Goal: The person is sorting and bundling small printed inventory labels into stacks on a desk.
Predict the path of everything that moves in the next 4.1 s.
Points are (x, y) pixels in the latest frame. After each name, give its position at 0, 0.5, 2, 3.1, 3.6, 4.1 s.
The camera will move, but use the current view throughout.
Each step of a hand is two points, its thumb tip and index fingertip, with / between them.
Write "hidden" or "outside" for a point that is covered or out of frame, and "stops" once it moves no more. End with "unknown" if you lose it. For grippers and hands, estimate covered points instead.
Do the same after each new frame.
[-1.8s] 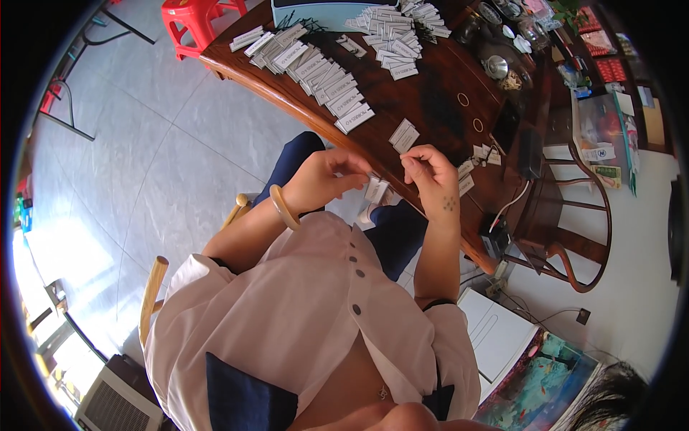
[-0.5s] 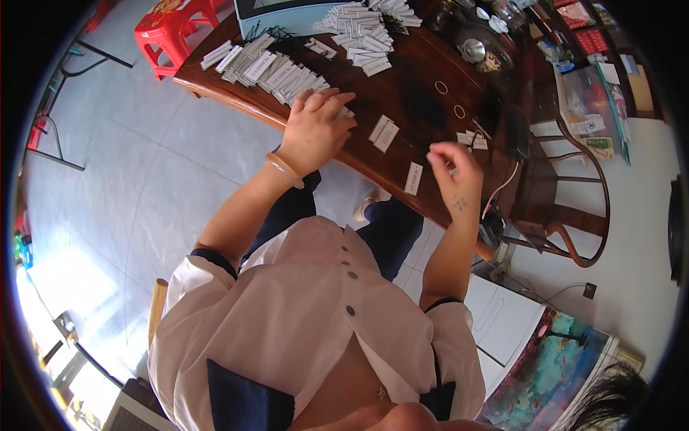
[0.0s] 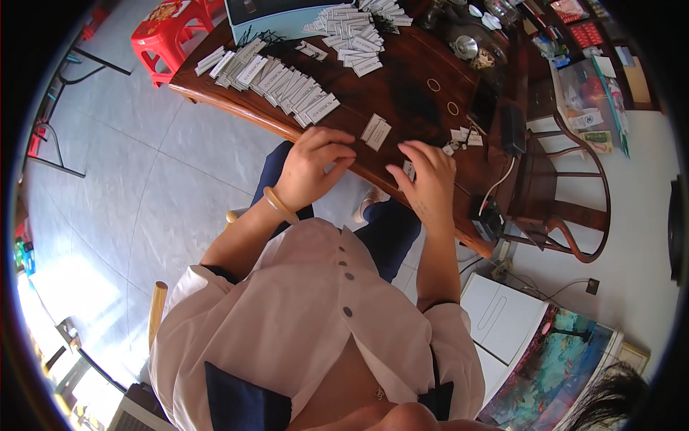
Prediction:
white printed label: hidden hidden (338, 164) (346, 172) stops
beige printed label: (409, 170) (409, 170) (404, 174) (356, 179) (351, 192) hidden
beige printed label: (380, 135) (379, 135) (376, 155) stops
left hand: (345, 159)/(349, 151) (344, 168)/(347, 159) (335, 154)/(351, 159) (346, 164)/(365, 164) (355, 185)/(367, 175) (355, 177)/(364, 179)
right hand: (390, 171)/(406, 145) (379, 148)/(388, 116) (385, 173)/(396, 142) (360, 196)/(364, 194) (351, 206)/(365, 169) (347, 193)/(356, 162)

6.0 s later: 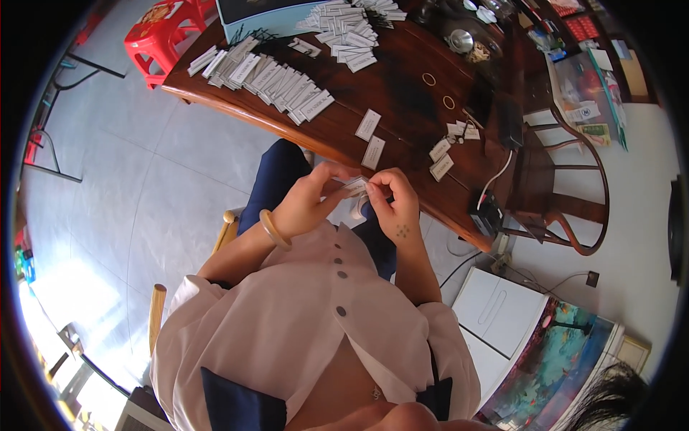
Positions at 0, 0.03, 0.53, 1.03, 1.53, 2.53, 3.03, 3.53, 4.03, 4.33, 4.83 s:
white printed label: (354, 186) (356, 186) (356, 182) (339, 157) (327, 140) (339, 147) (337, 143) (336, 149) (335, 143) (337, 150) (339, 161)
thin black string: hidden hidden hidden hidden hidden hidden hidden (358, 162) (340, 150) (330, 172) (334, 177)
left hand: (349, 195)/(356, 189) (345, 195)/(355, 185) (350, 199)/(355, 192) (336, 173)/(339, 166) (338, 166)/(333, 144) (337, 163)/(337, 160) (334, 162)/(337, 161) (330, 160)/(327, 141) (319, 155)/(327, 141) (323, 156)/(328, 145) (336, 171)/(336, 157)
right hand: (367, 186)/(371, 184) (369, 186)/(373, 184) (397, 165)/(400, 162) (427, 128)/(428, 125) (408, 145)/(409, 143) (343, 169)/(343, 155) (349, 159)/(354, 157) (345, 150)/(353, 152) (342, 157)/(347, 151) (356, 149)/(358, 140) (357, 155)/(361, 145)

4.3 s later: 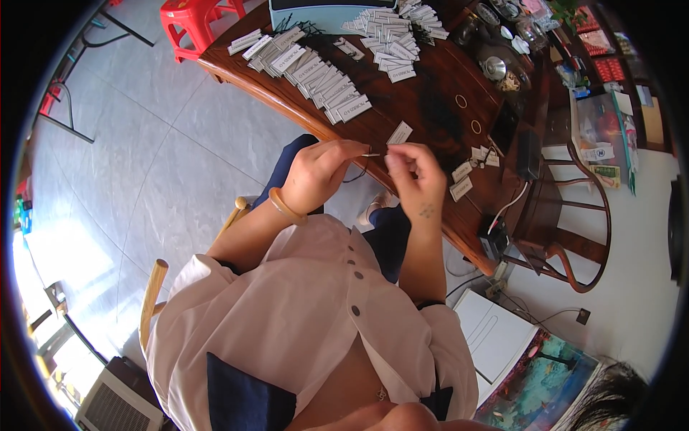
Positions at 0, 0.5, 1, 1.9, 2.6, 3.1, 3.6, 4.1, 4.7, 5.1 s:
white printed label: (368, 155) (367, 166) (370, 166) (361, 169) (361, 176) (369, 178) (369, 184) (367, 180) (364, 202) (362, 218)
thin black string: (356, 176) (362, 181) (380, 164) (369, 172) (397, 167) (411, 161) (400, 170) (409, 174) (381, 176) (367, 189)
left hand: (353, 159)/(361, 149) (362, 175)/(365, 162) (366, 175)/(374, 153) (364, 170)/(367, 170) (367, 182)/(368, 175) (366, 181)/(368, 174) (368, 187)/(372, 183) (361, 186)/(366, 174) (361, 178)/(367, 173) (361, 181)/(366, 179)
right hand: (385, 157)/(389, 149) (387, 163)/(394, 154) (381, 162)/(382, 155) (378, 173)/(381, 159) (385, 178)/(381, 164) (394, 165)/(395, 163) (384, 176)/(381, 173) (387, 178)/(388, 176) (387, 184)/(392, 177) (369, 195)/(375, 188)

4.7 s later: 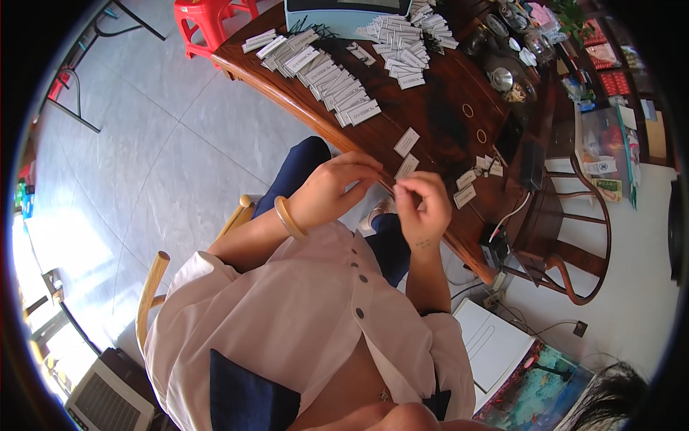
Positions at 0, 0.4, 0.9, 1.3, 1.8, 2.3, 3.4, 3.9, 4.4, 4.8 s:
white printed label: (370, 204) (367, 220) (364, 225) (367, 219) hidden hidden (365, 221) (370, 217) (372, 220) (366, 174)
thin black string: (388, 180) (374, 192) (380, 201) (380, 186) (382, 183) (384, 185) (383, 192) (388, 206) (371, 209) hidden
left hand: (368, 181)/(375, 176) (369, 184)/(373, 182) (374, 201)/(377, 201) (372, 182)/(376, 184) (372, 178)/(377, 179) (375, 179)/(386, 179) (377, 190)/(383, 194) (374, 196)/(378, 200) (360, 211)/(359, 210) (375, 116)/(374, 109)
right hand: (393, 188)/(399, 181) (376, 199)/(381, 191) (378, 211)/(389, 194) (379, 189)/(389, 183) (379, 185)/(391, 181) (390, 178)/(398, 175) (381, 198)/(392, 167) (380, 200)/(382, 189) (379, 210)/(381, 202) (385, 171)/(417, 142)

